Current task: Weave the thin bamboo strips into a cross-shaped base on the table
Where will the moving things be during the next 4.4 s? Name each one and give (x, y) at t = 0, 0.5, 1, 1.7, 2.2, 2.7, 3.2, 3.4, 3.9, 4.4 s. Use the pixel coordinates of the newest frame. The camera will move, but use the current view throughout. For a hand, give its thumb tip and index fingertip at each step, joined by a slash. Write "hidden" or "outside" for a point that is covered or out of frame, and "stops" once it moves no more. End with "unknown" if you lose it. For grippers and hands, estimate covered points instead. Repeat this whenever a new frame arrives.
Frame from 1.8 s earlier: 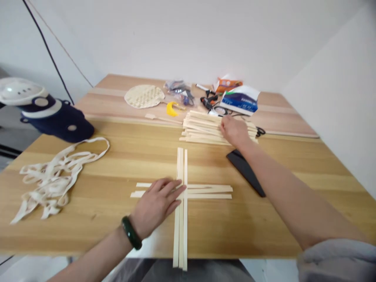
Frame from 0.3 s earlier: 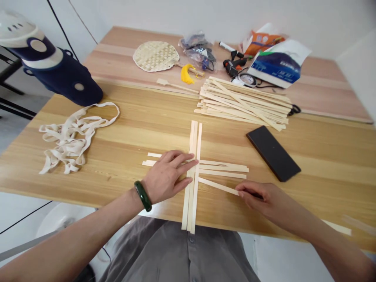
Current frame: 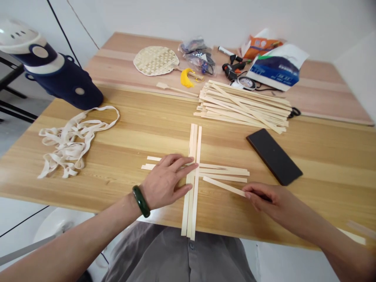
thin bamboo strip: (282, 209) (278, 205) (274, 203) (276, 208) (271, 221) (269, 236) (241, 226) (235, 218) (214, 195) (212, 201)
left hand: (192, 186)/(198, 166) (194, 193)/(199, 166) (191, 190)/(200, 166) (187, 190)/(200, 167) (186, 190)/(199, 167) (186, 190)/(199, 167) (187, 189)/(199, 167) (188, 189)/(198, 166) (187, 186)/(199, 166) (182, 175)/(200, 167)
right hand: (245, 192)/(244, 203) (238, 194)/(222, 196) (226, 197)/(224, 199) (233, 199)/(223, 199) (234, 216)/(221, 220) (223, 232)/(213, 233) (216, 220)/(210, 220) (210, 212)/(207, 208) (205, 200)/(203, 190) (212, 203)/(210, 199)

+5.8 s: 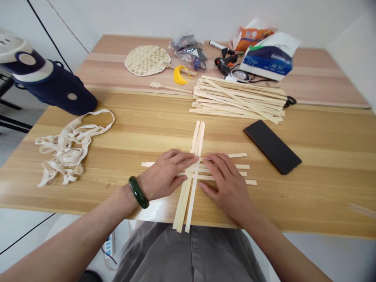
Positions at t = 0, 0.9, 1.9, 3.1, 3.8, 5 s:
woven cross of bamboo strips: (193, 167) (194, 166) (198, 170) stops
left hand: (186, 175)/(202, 159) (185, 172)/(201, 159) (194, 198)/(204, 186) (185, 188)/(192, 171) (210, 194)/(208, 166) (212, 196)/(207, 166)
right hand: (202, 178)/(201, 162) (202, 173)/(201, 159) (200, 174)/(196, 158) (213, 172)/(208, 165) (246, 182)/(251, 162) (247, 169)/(238, 162)

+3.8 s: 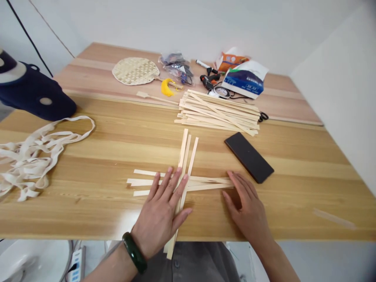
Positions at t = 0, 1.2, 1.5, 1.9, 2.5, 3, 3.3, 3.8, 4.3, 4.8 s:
thin bamboo strip: (185, 190) (185, 190) (190, 189) (189, 189) (192, 191) (192, 191) (194, 191) (189, 186) stops
left hand: (190, 205)/(189, 176) (193, 207)/(189, 176) (192, 205)/(189, 175) (166, 204)/(175, 190) (173, 196)/(177, 186) (173, 211)/(182, 199) (180, 211)/(187, 201) (174, 201)/(187, 189) (180, 186)/(189, 164) (181, 190)/(193, 171)
right hand: (226, 191)/(229, 172) (226, 179)/(219, 172) (206, 193)/(202, 179) (197, 192)/(194, 185) (196, 194)/(194, 189) (196, 194)/(193, 189) (198, 193)/(195, 189) (196, 185)/(193, 179) (178, 196)/(188, 168) (179, 199)/(185, 176)

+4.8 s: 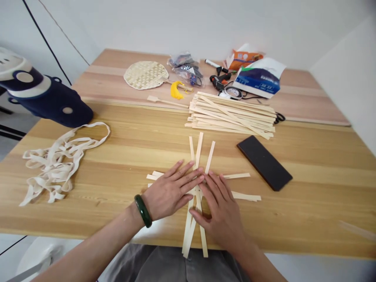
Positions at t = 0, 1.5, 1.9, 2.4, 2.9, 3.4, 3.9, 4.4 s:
left hand: (193, 196)/(206, 178) (193, 201)/(198, 176) (193, 200)/(199, 174) (193, 201)/(198, 174) (193, 201)/(199, 174) (193, 201)/(200, 176) (196, 201)/(201, 174) (198, 212)/(198, 175)
right hand: (191, 206)/(198, 183) (213, 195)/(208, 183) (208, 178)/(203, 162) (204, 177)/(197, 161) (201, 175)/(189, 164) (201, 179)/(194, 163) (200, 196)/(199, 179) (199, 190)/(198, 177)

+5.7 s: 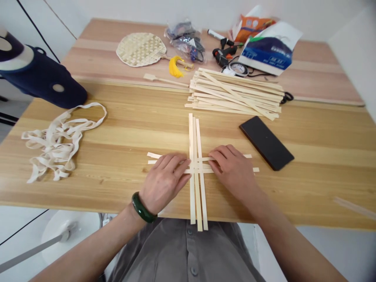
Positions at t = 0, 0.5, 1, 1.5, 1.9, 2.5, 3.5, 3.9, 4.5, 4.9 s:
right hand: (211, 157)/(211, 158) (206, 158)/(209, 162) (206, 156)/(207, 159) (189, 164)/(181, 150) (191, 166)/(185, 152) (217, 170)/(213, 166) (214, 170)/(213, 168) (215, 157)/(215, 162) stops

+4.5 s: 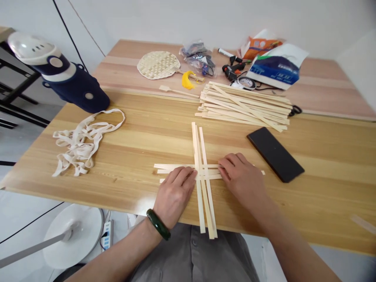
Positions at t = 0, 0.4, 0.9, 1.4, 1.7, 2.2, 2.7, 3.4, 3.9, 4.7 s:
thin bamboo strip: (211, 177) (213, 177) (206, 177) (210, 178) (210, 178) (207, 178) (202, 178) stops
black smartphone: (275, 154) (275, 154) (275, 154) (275, 154) (275, 154) (275, 154) (267, 147) (271, 156) stops
left hand: (194, 182)/(199, 173) (194, 182)/(199, 174) (184, 178)/(189, 170) (189, 181)/(193, 171) (187, 179)/(191, 171) (191, 173)/(195, 165) (199, 182)/(207, 169) (192, 182)/(200, 166) (193, 181)/(196, 160) (191, 177)/(195, 157)
right hand: (222, 164)/(221, 169) (222, 165)/(221, 170) (226, 179)/(222, 174) (222, 180)/(220, 176) (221, 180)/(218, 176) (232, 178)/(227, 168) (265, 156)/(281, 146) (297, 166)/(295, 156) (287, 184)/(281, 170) (297, 182)/(287, 171)

